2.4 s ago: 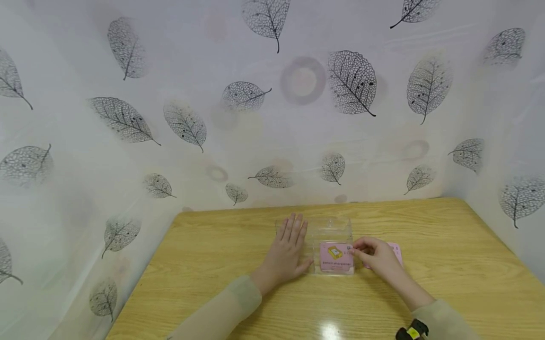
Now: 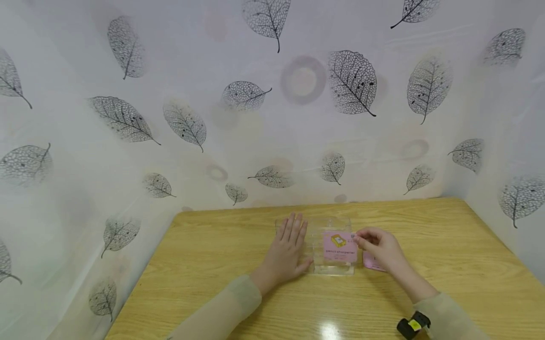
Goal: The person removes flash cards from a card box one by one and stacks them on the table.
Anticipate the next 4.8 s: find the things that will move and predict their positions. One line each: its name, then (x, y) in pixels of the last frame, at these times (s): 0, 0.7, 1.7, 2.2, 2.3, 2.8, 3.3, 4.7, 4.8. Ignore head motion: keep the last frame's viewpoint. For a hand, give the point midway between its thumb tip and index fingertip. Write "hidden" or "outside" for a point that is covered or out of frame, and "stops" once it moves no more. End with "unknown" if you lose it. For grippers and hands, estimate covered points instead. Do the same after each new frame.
pink flash card with yellow picture: (340, 246) (347, 247) (359, 245) (363, 245) (364, 245) (370, 245) (374, 245) (381, 250) (381, 250)
right hand: (355, 239) (361, 238) (373, 236) (378, 236) (379, 236) (385, 234) (391, 235) (398, 241) (398, 241)

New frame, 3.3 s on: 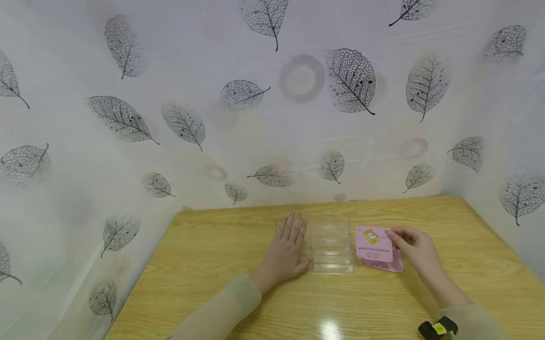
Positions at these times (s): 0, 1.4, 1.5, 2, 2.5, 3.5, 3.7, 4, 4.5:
pink flash card with yellow picture: (374, 244) (381, 249) (381, 249) (381, 250) stops

